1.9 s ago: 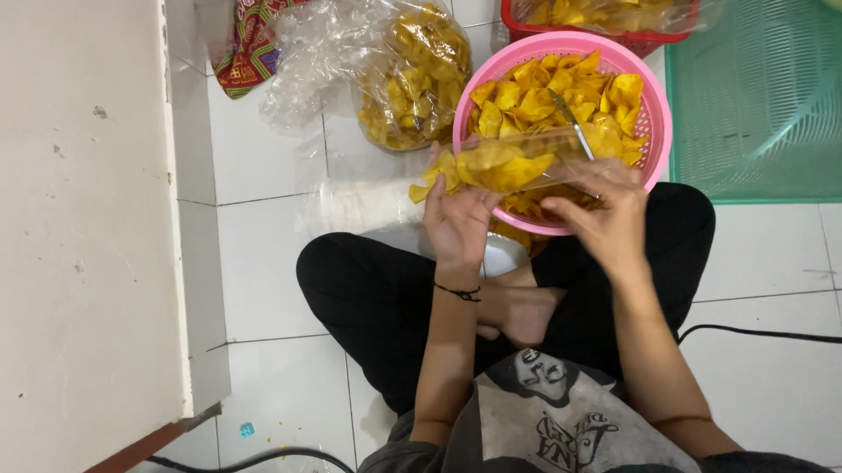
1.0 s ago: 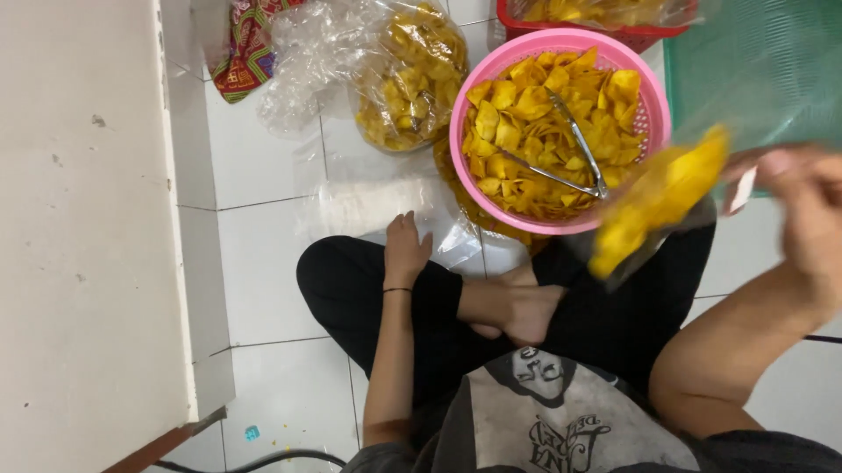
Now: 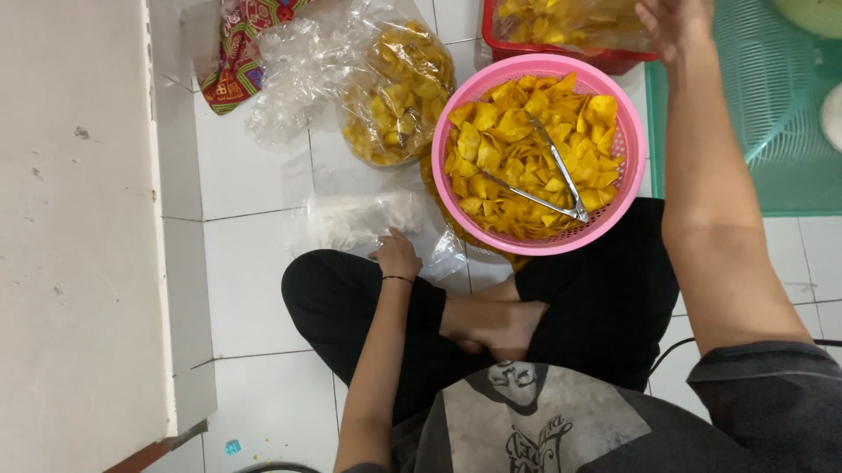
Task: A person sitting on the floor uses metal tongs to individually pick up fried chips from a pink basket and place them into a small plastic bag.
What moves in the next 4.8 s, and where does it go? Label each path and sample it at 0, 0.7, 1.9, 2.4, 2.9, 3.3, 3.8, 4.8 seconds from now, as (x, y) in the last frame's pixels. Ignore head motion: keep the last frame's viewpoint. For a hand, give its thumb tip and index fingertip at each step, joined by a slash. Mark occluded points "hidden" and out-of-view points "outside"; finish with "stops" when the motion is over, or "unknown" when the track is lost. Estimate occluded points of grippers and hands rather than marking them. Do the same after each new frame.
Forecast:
small clear plastic bag: hidden hidden (439, 246) (446, 252) (450, 269) (453, 292) (461, 251) (500, 286)
left hand: (411, 256)/(389, 227) (397, 229)/(386, 212) (444, 212)/(434, 226) (376, 206)/(361, 189) (387, 178)/(392, 182) (347, 155)/(347, 145) (426, 268)/(413, 203) (507, 294)/(503, 227)
right hand: outside (706, 150)/(691, 157) (434, 256)/(450, 209) (475, 248)/(462, 239) (504, 284)/(501, 285) (499, 296)/(489, 291) (520, 277)/(509, 270) (507, 299)/(515, 288)

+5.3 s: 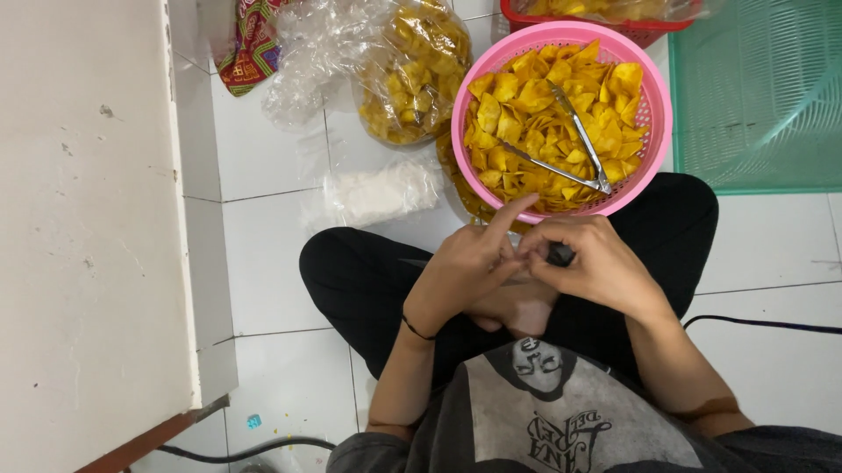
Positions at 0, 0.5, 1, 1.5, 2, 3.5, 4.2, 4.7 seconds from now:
small clear plastic bag: (518, 250) (537, 257) (518, 270) (514, 274) (523, 283) (472, 170) (491, 186) (477, 191)
left hand: (516, 271)/(530, 190) (526, 264)/(529, 250) (525, 255)/(527, 246) (519, 268)/(525, 256) (528, 279)/(536, 270) (434, 152)/(430, 91) (470, 173)/(436, 102) (421, 158)/(406, 118)
right hand: (530, 263)/(525, 260) (549, 244)/(546, 232) (558, 248)/(550, 195) (555, 277)/(559, 256) (557, 270)/(559, 277) (549, 260)/(521, 234) (528, 303)/(515, 220) (544, 269)/(516, 226)

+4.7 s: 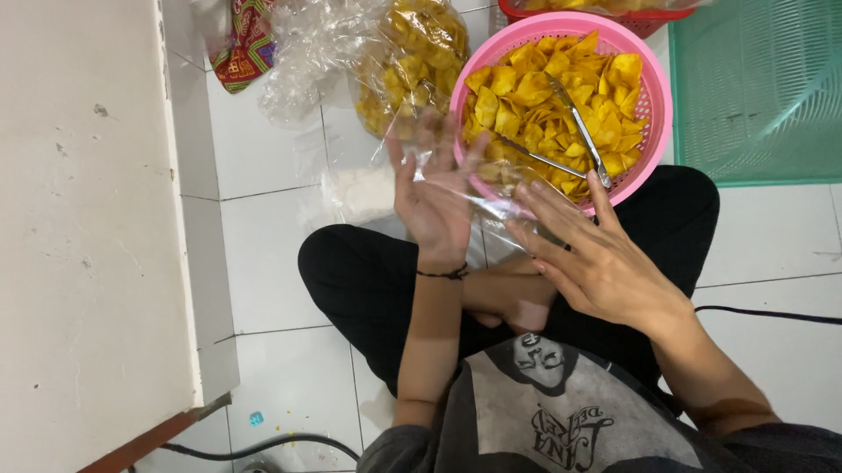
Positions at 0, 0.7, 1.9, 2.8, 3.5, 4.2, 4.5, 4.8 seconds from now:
small clear plastic bag: (471, 187) (477, 189) (436, 196) (435, 195) (443, 197) (460, 203) (481, 210) (487, 197)
metal tongs: (567, 145) (567, 145) (569, 131) (605, 117) (632, 194) (593, 199) (545, 204) (525, 206)
small yellow chip: hidden hidden hidden hidden (533, 211) (500, 211) (464, 194) (454, 178)
left hand: (414, 154)/(398, 114) (465, 166)/(439, 127) (387, 180)/(370, 173) (390, 181)/(369, 168) (397, 180)/(375, 166) (411, 177)/(390, 161) (421, 174)/(401, 155) (437, 168)/(412, 152)
right hand: (540, 264)/(510, 222) (514, 299)/(497, 228) (560, 168)/(595, 117) (621, 122)/(620, 96) (658, 215)/(673, 176) (615, 216)/(619, 186) (565, 218)/(567, 195) (545, 208)/(540, 202)

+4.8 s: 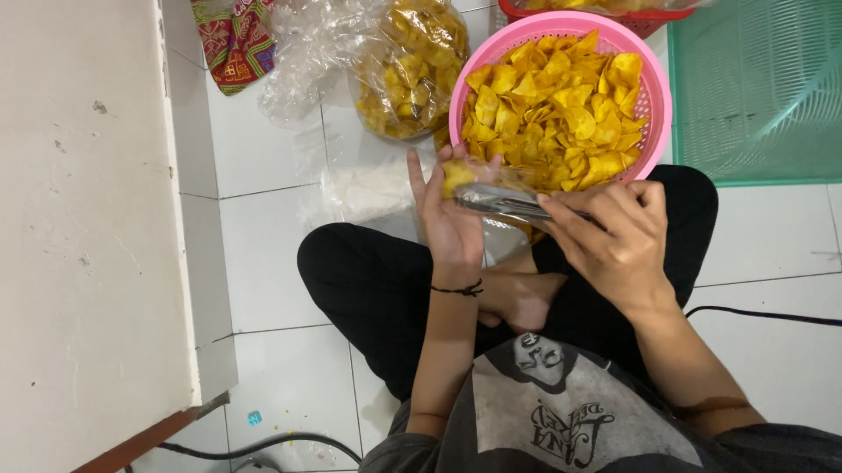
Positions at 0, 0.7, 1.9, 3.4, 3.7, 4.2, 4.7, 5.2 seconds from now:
small clear plastic bag: (487, 197) (491, 200) (504, 182) (495, 195) (475, 181) (440, 177) stops
metal tongs: (526, 206) (534, 200) (548, 192) (541, 198) (574, 178) (565, 132) (540, 123) (580, 131)
small yellow chip: (455, 177) (449, 181) (452, 167) (447, 184) (424, 187) (393, 189) (384, 194) (385, 192)
left hand: (438, 167)/(411, 151) (449, 168)/(423, 143) (474, 167)/(486, 130) (446, 166)/(440, 138) (426, 172)/(403, 143) (368, 178)/(371, 167) (345, 181)/(360, 169) (352, 181)/(362, 174)
right hand: (546, 209)/(541, 202) (559, 195)/(549, 191) (564, 198)/(562, 185) (560, 202)/(558, 194) (588, 195)/(597, 168) (582, 139)/(573, 115) (548, 117)/(534, 116) (600, 142)/(596, 119)

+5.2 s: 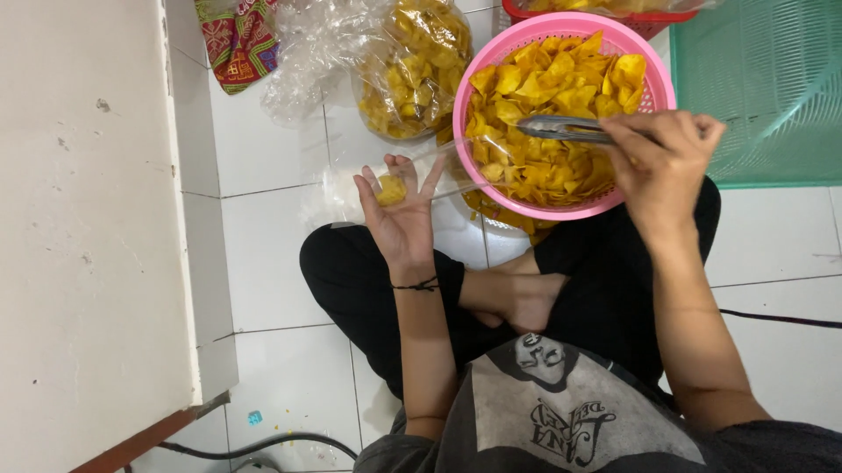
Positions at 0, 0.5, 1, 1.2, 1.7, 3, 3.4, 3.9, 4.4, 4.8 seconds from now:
small clear plastic bag: (441, 173) (467, 185) (503, 196) (509, 192) (490, 179) (471, 177) (474, 176) (475, 175) (475, 177) (481, 183)
metal tongs: (585, 130) (643, 184) (583, 182) (556, 181) (570, 173) (576, 88) (600, 123) (612, 136) (692, 176) (660, 192)
small yellow chip: (389, 191) (407, 185) (443, 185) hidden hidden hidden hidden hidden hidden hidden
yellow chip: hidden (534, 187) (483, 181) (464, 182) (445, 180) (423, 185) stops
large yellow chip: hidden hidden hidden hidden hidden hidden (523, 106) (530, 109) (572, 153) (545, 185)
left hand: (356, 180)/(366, 173) (376, 174)/(386, 158) (419, 163)/(424, 137) (437, 166)/(435, 136) (419, 163)/(417, 139) (398, 174)/(395, 149) (401, 172)/(396, 149) stops
right hand: (605, 142)/(601, 119) (667, 197)/(691, 164) (600, 182)/(605, 172) (578, 182)/(578, 171) (592, 183)/(592, 163) (592, 89)/(582, 68) (619, 128)/(609, 105) (626, 145)/(629, 125) (710, 186)/(739, 161) (699, 206)/(705, 178)

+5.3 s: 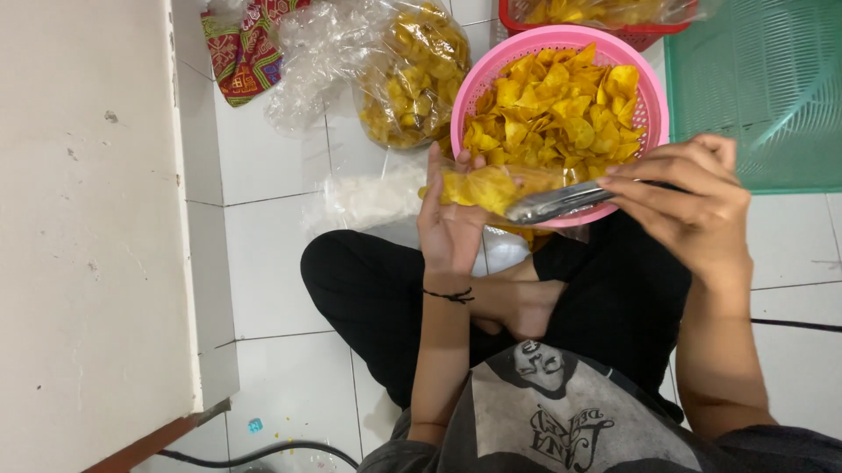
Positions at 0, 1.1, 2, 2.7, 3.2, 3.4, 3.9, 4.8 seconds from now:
small clear plastic bag: (503, 193) (502, 195) (490, 186) (471, 179) (465, 180) (465, 180) (469, 183) (473, 181)
metal tongs: (581, 196) (583, 189) (550, 195) (615, 153) (599, 149) (594, 147) (576, 164) (650, 160)
large yellow chip: (483, 189) (473, 194) (443, 182) (420, 187) (414, 185) stops
left hand: (440, 177)/(438, 142) (447, 182)/(435, 145) (481, 187)/(445, 146) (410, 182)/(404, 162) (397, 182)/(392, 162) (392, 183)/(393, 164) (391, 183)/(392, 159) (382, 183)/(398, 164)
right hand: (604, 202)/(606, 185) (610, 188)/(608, 177) (570, 203)/(569, 186) (632, 169)/(654, 143) (620, 160)/(613, 136) (614, 155)/(605, 131) (602, 171)/(585, 151) (666, 170)/(687, 152)

